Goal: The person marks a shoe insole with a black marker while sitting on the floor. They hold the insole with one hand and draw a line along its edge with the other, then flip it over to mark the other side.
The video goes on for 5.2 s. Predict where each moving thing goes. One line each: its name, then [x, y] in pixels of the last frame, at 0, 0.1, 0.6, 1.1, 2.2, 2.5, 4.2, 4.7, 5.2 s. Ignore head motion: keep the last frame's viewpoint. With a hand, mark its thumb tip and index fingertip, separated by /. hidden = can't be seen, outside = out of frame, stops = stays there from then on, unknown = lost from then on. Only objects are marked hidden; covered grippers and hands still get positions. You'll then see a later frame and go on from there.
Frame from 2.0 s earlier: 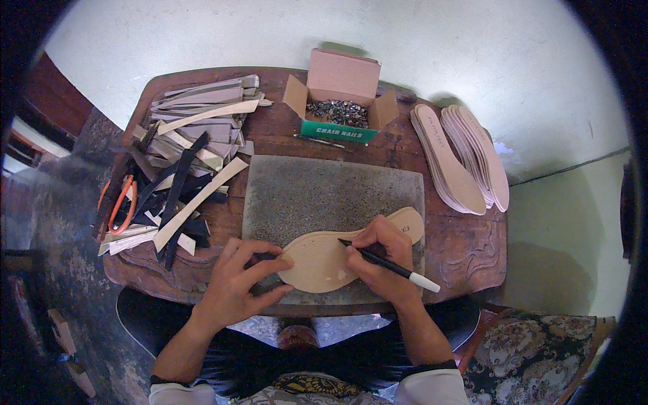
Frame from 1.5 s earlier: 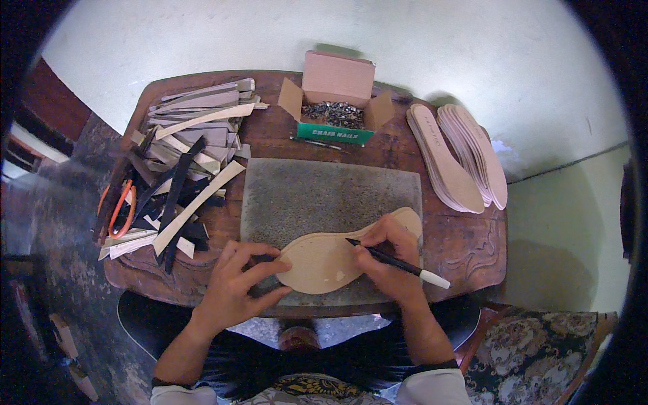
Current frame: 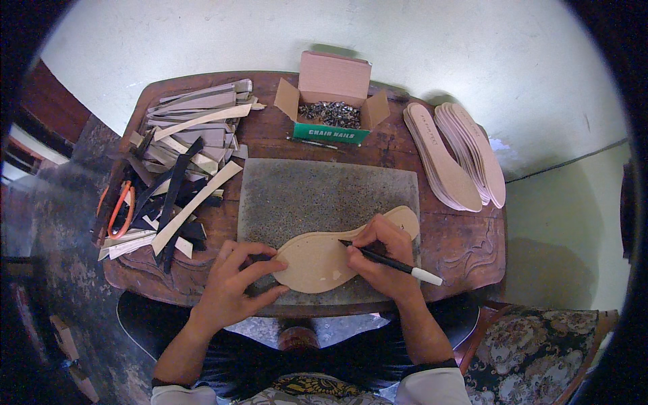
black marker with white cap: [391, 263] [391, 263] [393, 277] [370, 300] [368, 302] [368, 301] [379, 296] stops
right hand: [351, 249]/[362, 246] [350, 250]/[361, 246] [348, 268]/[361, 261] [325, 298]/[338, 290] [325, 298]/[337, 291] [325, 298]/[337, 291] [337, 298]/[348, 288] stops

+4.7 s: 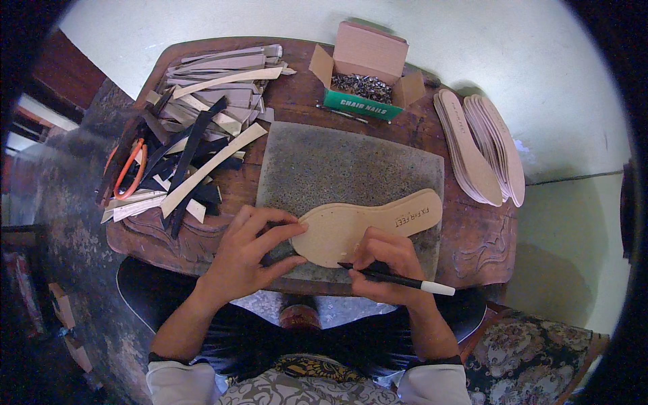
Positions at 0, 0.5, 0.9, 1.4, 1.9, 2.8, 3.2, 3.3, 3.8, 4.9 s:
black marker with white cap: [397, 279] [397, 279] [397, 279] [412, 268] [418, 273] [417, 273] [417, 273] [417, 273] [420, 271] [422, 269]
right hand: [354, 277]/[366, 267] [354, 276]/[366, 267] [354, 276]/[364, 267] [367, 266]/[380, 258] [376, 267]/[387, 261] [376, 268]/[388, 261] [376, 268]/[388, 261] [376, 268]/[389, 261] [378, 265]/[391, 260] [381, 264]/[392, 258]

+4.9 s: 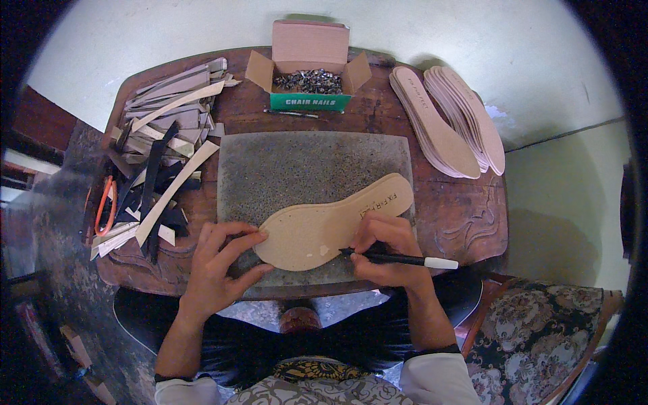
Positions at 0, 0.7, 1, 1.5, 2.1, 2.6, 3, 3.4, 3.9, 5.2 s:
black marker with white cap: [399, 258] [397, 258] [399, 257] [372, 234] [380, 232] [366, 243] [364, 243] [362, 243] [354, 247] [365, 241]
tan shoe insole: [335, 224] [335, 224] [336, 224] [332, 226] [337, 234] [332, 238] [331, 239] stops
right hand: [355, 259]/[365, 251] [355, 256]/[367, 251] [356, 252]/[367, 246] [346, 252]/[342, 209] [346, 260]/[344, 211] [340, 271]/[331, 211] [333, 276]/[327, 211] [334, 276]/[327, 211] [330, 280]/[318, 218] [327, 241]/[319, 223]

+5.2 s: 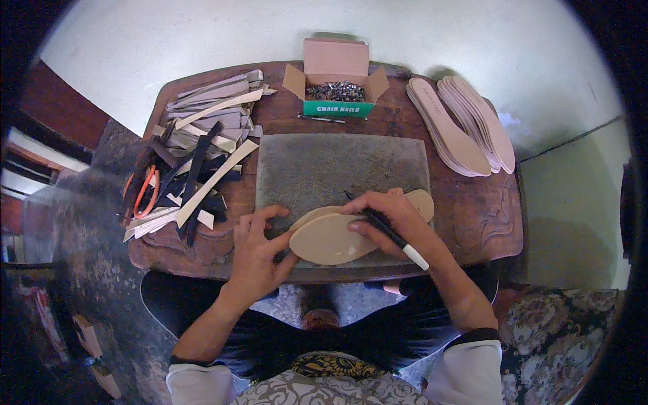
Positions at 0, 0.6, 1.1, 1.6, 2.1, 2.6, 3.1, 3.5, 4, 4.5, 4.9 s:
black marker with white cap: [387, 231] [398, 224] [444, 203] [455, 213] [469, 233] [479, 217] [508, 164] [503, 150] [500, 188] [377, 238] [372, 238]
tan shoe insole: [354, 234] [357, 231] [393, 207] [385, 219] [405, 194] [468, 150] [487, 121] [477, 114] [483, 117] stops
tan shoe insole: [324, 212] [324, 211] [338, 237] [346, 231] [355, 225] [355, 225] [355, 225] [355, 225] [354, 229] [360, 234] [363, 238]
left hand: [296, 254]/[301, 231] [294, 255]/[301, 233] [299, 246]/[305, 227] [316, 240]/[320, 225] [373, 247]/[374, 212] [465, 146]/[452, 104] [465, 91]/[454, 84] [455, 91]/[440, 77] [293, 225]/[293, 207] [298, 262]/[302, 237] [296, 263]/[302, 242]
right hand: [352, 230]/[346, 213] [356, 226]/[351, 211] [397, 198]/[391, 177] [426, 183]/[434, 152] [428, 217]/[437, 184] [452, 220]/[483, 169] [489, 166]/[506, 133] [486, 152]/[501, 123] [466, 156]/[455, 141] [336, 229]/[342, 218] [328, 229]/[341, 222]

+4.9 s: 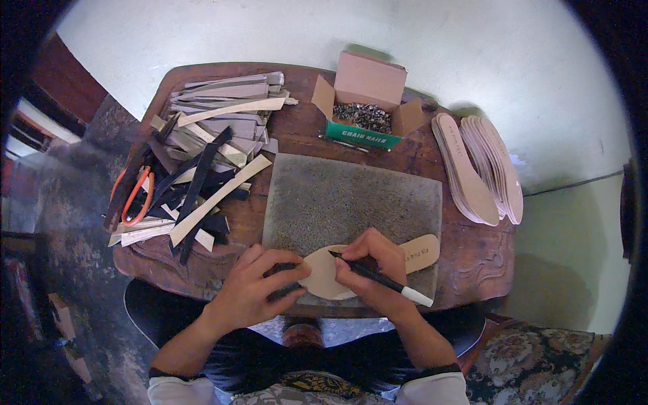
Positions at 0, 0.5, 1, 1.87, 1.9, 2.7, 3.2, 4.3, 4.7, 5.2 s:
black marker with white cap: [381, 278] [378, 279] [378, 279] [381, 278] [384, 278] [385, 278] [385, 278] [408, 283] stops
right hand: [336, 264]/[350, 259] [334, 266]/[348, 261] [333, 267]/[346, 259] [336, 265]/[350, 259] [338, 265]/[351, 259] [343, 263]/[357, 260] [344, 262]/[356, 260] [369, 264]/[381, 261] stops

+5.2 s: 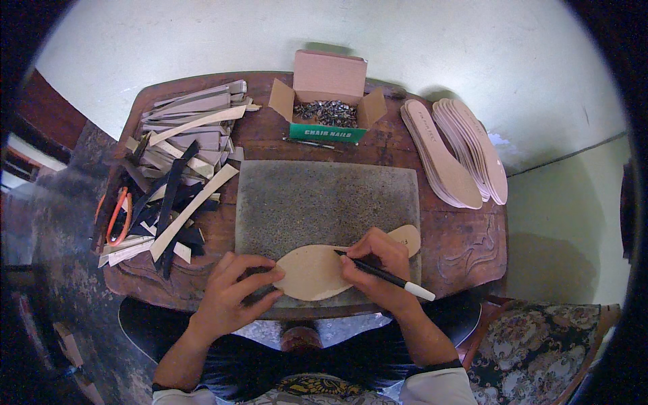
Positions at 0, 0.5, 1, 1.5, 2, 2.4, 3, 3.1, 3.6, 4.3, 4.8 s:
black marker with white cap: [385, 275] [384, 275] [392, 273] [392, 273] [391, 272] [392, 272] [364, 314] [364, 312] [364, 312] [364, 311] [369, 307]
right hand: [342, 261]/[355, 258] [344, 261]/[355, 257] [352, 260]/[363, 257] [351, 260]/[362, 257] [350, 259]/[362, 256] [352, 259]/[364, 256] [322, 307]/[331, 300] [321, 306]/[331, 298] [321, 306]/[332, 300] stops

